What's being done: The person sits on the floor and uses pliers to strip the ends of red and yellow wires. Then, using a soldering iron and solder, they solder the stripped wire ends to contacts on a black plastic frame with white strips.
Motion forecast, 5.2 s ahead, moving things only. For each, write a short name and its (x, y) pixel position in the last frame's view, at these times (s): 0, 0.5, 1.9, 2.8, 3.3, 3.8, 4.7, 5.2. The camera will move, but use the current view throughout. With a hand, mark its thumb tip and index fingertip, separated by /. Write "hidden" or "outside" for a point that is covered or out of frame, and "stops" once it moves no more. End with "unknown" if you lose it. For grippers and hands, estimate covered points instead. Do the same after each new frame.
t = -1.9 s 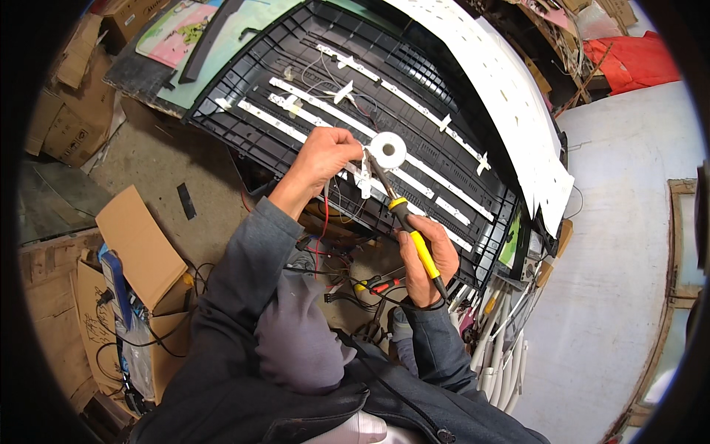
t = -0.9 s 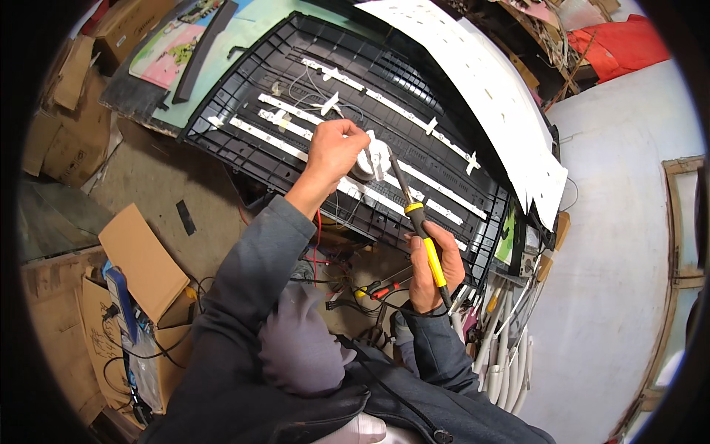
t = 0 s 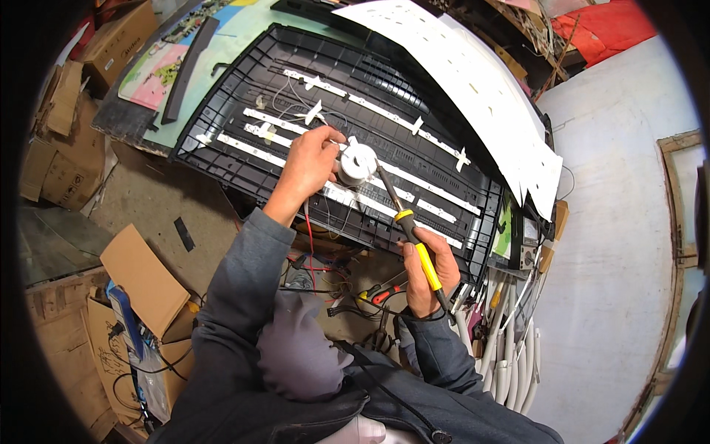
left hand: (334, 147)/(341, 143) (333, 133)/(336, 125) (351, 175)/(352, 166) (358, 171)/(359, 162) (359, 169)/(359, 160) (360, 169)/(363, 156) (355, 176)/(362, 158) (353, 177)/(363, 158)

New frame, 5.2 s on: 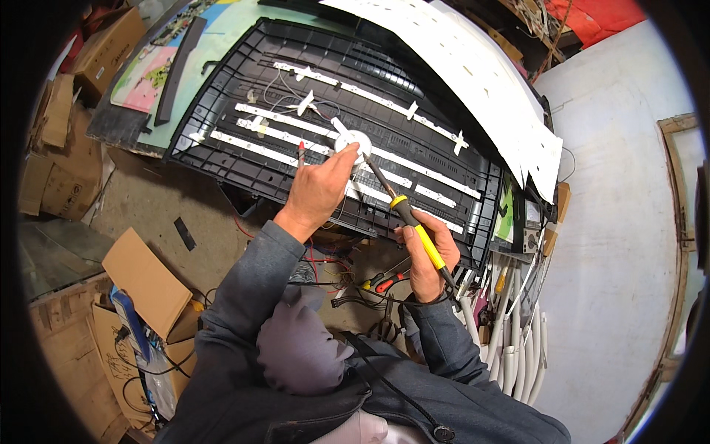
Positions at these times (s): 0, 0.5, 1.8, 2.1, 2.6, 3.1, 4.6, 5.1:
yellow and black soldering iron: (407, 215) (407, 215) (411, 216) (417, 227) (435, 258) (459, 286) (451, 273) (447, 269)
white spool of solder: (354, 148) (354, 147) (353, 148) (354, 147) (353, 148) (353, 149) (362, 104) (372, 113)
left hand: (349, 165)/(358, 146) (350, 165)/(358, 145) (349, 167)/(357, 146) (350, 165)/(355, 148) (350, 162)/(354, 147) (346, 158)/(352, 144) (347, 110)/(364, 85) (362, 115)/(375, 94)
right hand: (408, 230)/(414, 211) (406, 232)/(413, 212) (410, 232)/(417, 214) (417, 243)/(424, 224) (432, 277)/(442, 259) (453, 305)/(464, 288) (448, 294)/(459, 277) (446, 291)/(456, 274)

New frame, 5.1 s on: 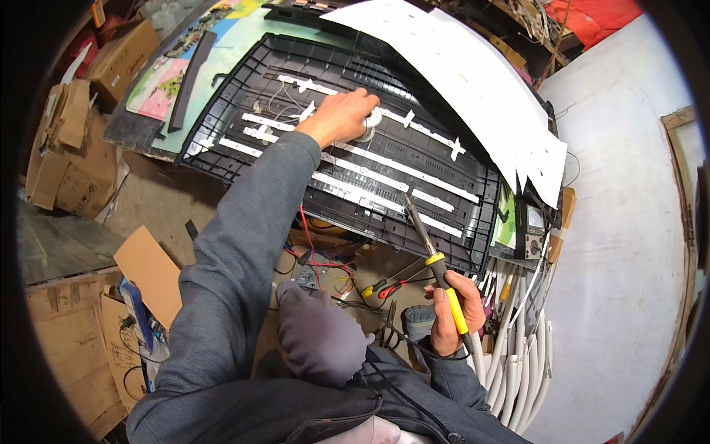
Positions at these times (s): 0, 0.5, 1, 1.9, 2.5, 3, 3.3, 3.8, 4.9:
yellow and black soldering iron: (439, 270) (431, 268) (422, 266) (426, 268) (424, 268) (423, 270) (434, 276) (439, 275) (427, 266)
long white LED strip: (361, 153) (361, 153) (361, 153) (351, 151) (349, 160) (332, 162) (334, 185) (356, 114) (362, 110)
left hand: (361, 124)/(374, 103) (322, 119)/(328, 110) (296, 141)/(305, 131) (327, 140)/(333, 135) (336, 157)/(331, 150) (304, 163)/(304, 152) (284, 182)/(286, 170) (344, 115)/(341, 109) (341, 146)/(341, 145)
right hand: (438, 292)/(448, 274) (430, 291)/(440, 274) (422, 288)/(431, 272) (424, 289)/(433, 273) (422, 289)/(430, 273) (421, 292)/(429, 276) (430, 300)/(440, 284) (436, 299)/(446, 284) (425, 290)/(434, 274)

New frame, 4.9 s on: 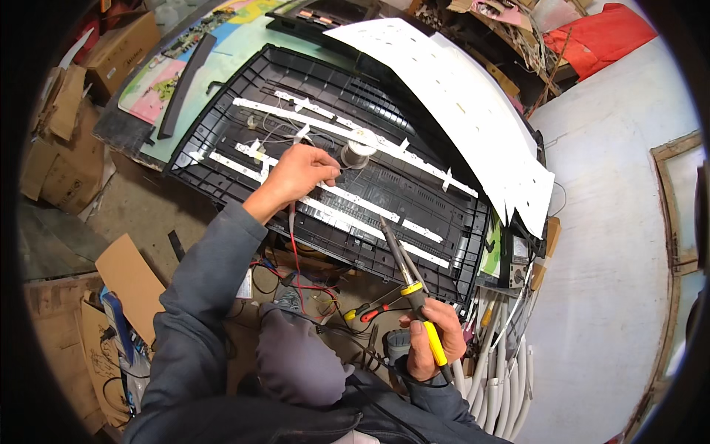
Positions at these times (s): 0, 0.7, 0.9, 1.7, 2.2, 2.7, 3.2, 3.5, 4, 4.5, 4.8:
yellow and black soldering iron: (417, 300) (417, 221) (408, 201) (395, 191) (392, 192) (390, 192) (391, 192) (390, 192) (390, 192) (392, 192) (383, 192)
thin gray wire: (295, 124) (286, 122) (284, 120) (285, 114) stops
left hand: (335, 171)/(335, 170) (342, 141)/(335, 139) (345, 134)/(339, 133) (354, 135)/(349, 135) (353, 137)/(348, 135) (353, 137)/(348, 135) (353, 136)/(348, 136) (353, 136)/(348, 134) (350, 131)/(344, 130) (338, 129)/(332, 128) (335, 131)/(330, 130)
right hand: (414, 323)/(424, 309) (416, 247)/(424, 228) (405, 224)/(414, 207) (392, 208)/(398, 195) (390, 208)/(395, 194) (389, 208)/(394, 194) (389, 208)/(394, 194) (388, 208)/(393, 195) (387, 209)/(393, 195) (389, 209)/(396, 195) (382, 210)/(388, 194)

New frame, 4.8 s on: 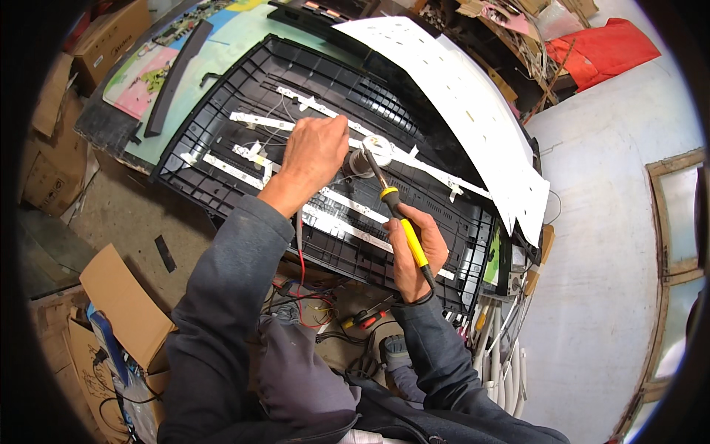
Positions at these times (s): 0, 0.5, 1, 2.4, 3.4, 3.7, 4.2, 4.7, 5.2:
yellow and black soldering iron: (396, 205) (389, 202) (388, 201) (389, 202) (418, 227) (412, 230) (404, 235) stops
left hand: (344, 135)/(339, 135) (344, 137)/(339, 137) (344, 135)/(340, 136) (342, 131)/(336, 130) (283, 187)/(286, 180) (240, 169)/(237, 167) (264, 183)/(267, 175) (321, 207)/(323, 206) (313, 149)/(311, 145)
right hand: (395, 224)/(401, 208) (388, 221)/(394, 203) (387, 220)/(393, 203) (388, 220)/(395, 203) (417, 250)/(426, 232) (413, 252)/(423, 233) (405, 258)/(415, 238) (400, 263)/(410, 244) (400, 259)/(409, 242)

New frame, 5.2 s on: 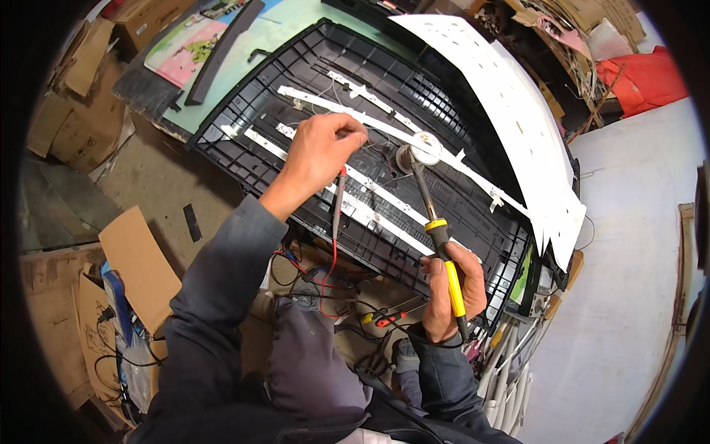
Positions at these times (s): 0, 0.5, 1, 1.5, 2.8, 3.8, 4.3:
yellow and black soldering iron: (442, 239) (439, 240) (430, 238) (421, 238) (411, 233) (409, 231) hidden
left hand: (362, 138)/(360, 134) (378, 134)/(376, 139) (374, 144)/(374, 149) (361, 141)/(361, 146) stops
right hand: (436, 264)/(448, 248) (433, 264)/(445, 247) (423, 264)/(435, 247) (414, 263)/(426, 246) (404, 259)/(416, 241) (406, 256)/(415, 240) unknown

